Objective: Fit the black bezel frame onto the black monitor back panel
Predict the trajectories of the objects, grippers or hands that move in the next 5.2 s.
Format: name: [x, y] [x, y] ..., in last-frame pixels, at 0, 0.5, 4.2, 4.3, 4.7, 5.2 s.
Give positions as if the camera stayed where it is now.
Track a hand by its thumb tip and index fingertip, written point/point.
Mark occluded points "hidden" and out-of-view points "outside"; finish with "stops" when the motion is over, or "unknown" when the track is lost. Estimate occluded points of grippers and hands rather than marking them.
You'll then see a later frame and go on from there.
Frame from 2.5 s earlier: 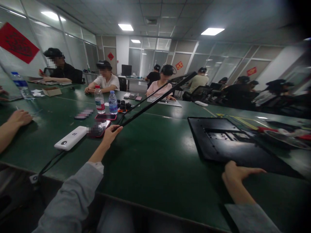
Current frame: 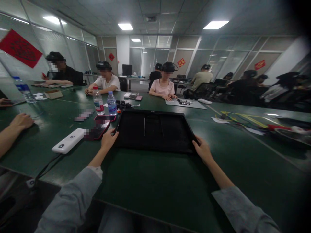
black bezel frame: [154, 130] [155, 131] hidden hidden [173, 121] [153, 127]
black monitor back panel: [154, 131] [154, 131] [247, 146] stops
left hand: [150, 131]/[149, 129] [150, 131]/[149, 128] [149, 129]/[149, 128] [149, 129]/[149, 128] [151, 129]/[145, 122] [148, 131]/[149, 129]

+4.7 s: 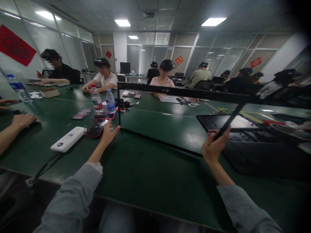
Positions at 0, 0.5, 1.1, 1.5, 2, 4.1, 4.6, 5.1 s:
black bezel frame: [173, 118] [152, 124] [151, 128] [151, 131] [152, 131] [152, 121] [156, 114] [161, 113]
black monitor back panel: [245, 141] [245, 141] [245, 141] [245, 141] [245, 141] [245, 141] [209, 136] [178, 131]
left hand: [150, 126]/[144, 119] [147, 128]/[148, 126] [148, 131]/[147, 128] [148, 131]/[148, 128] [148, 131]/[148, 128] [158, 135]/[155, 133] [159, 132]/[156, 131] [159, 132]/[156, 129]
right hand: [246, 134]/[262, 125] [225, 139]/[224, 137] [225, 141]/[224, 139] [224, 141]/[224, 138] [224, 141]/[224, 139] outside unknown

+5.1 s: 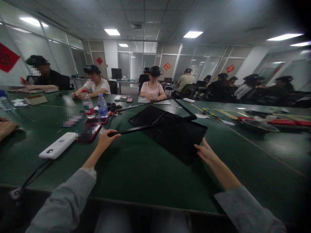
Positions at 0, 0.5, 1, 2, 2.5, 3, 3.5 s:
black bezel frame: [153, 115] [153, 121] [153, 127] [146, 131] [146, 129] stops
black monitor back panel: [169, 131] [153, 126] [153, 126] [146, 132] stops
left hand: [152, 134]/[148, 131] [156, 136]/[153, 133] [159, 142]/[157, 139] [141, 132]/[140, 130] [141, 132]/[139, 129] [142, 128]/[137, 121] [155, 136]/[153, 128]
right hand: [226, 143]/[233, 131] [222, 126]/[221, 124] [221, 137]/[221, 130] [214, 134]/[214, 129] [214, 135]/[214, 129] [210, 132]/[216, 122] [199, 136]/[203, 125]

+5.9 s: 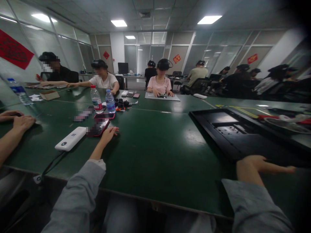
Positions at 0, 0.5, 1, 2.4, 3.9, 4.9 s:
black bezel frame: hidden [248, 137] [225, 114] [150, 132] stops

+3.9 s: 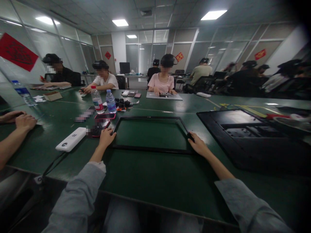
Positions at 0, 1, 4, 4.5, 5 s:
black bezel frame: [151, 133] [150, 134] [160, 100] [160, 122] [158, 123]
black monitor back panel: [246, 136] [246, 136] [162, 129] [160, 123] [160, 123]
left hand: [147, 132]/[147, 130] [147, 132]/[147, 130] [153, 132]/[150, 131] [161, 135]/[156, 132] [164, 134]/[160, 132]
right hand: [222, 138]/[221, 131] [222, 138]/[220, 132] [232, 137]/[234, 129] [235, 125]/[230, 125] [224, 129]/[228, 123]

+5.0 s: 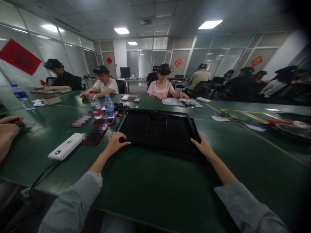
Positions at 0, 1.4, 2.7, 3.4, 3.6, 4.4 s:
black bezel frame: [156, 128] [152, 132] [153, 132] [152, 133] [151, 134] [148, 131]
black monitor back panel: [158, 129] [152, 133] [153, 133] [152, 135] [151, 135] [148, 133]
left hand: [162, 142]/[158, 139] [145, 132]/[144, 128] [145, 133]/[145, 129] [146, 134]/[145, 130] [146, 133]/[144, 130] [144, 134]/[141, 130]
right hand: [225, 137]/[228, 130] [226, 140]/[225, 132] [227, 140]/[226, 133] [227, 140]/[227, 134] [227, 140]/[230, 133] [224, 137]/[223, 134]

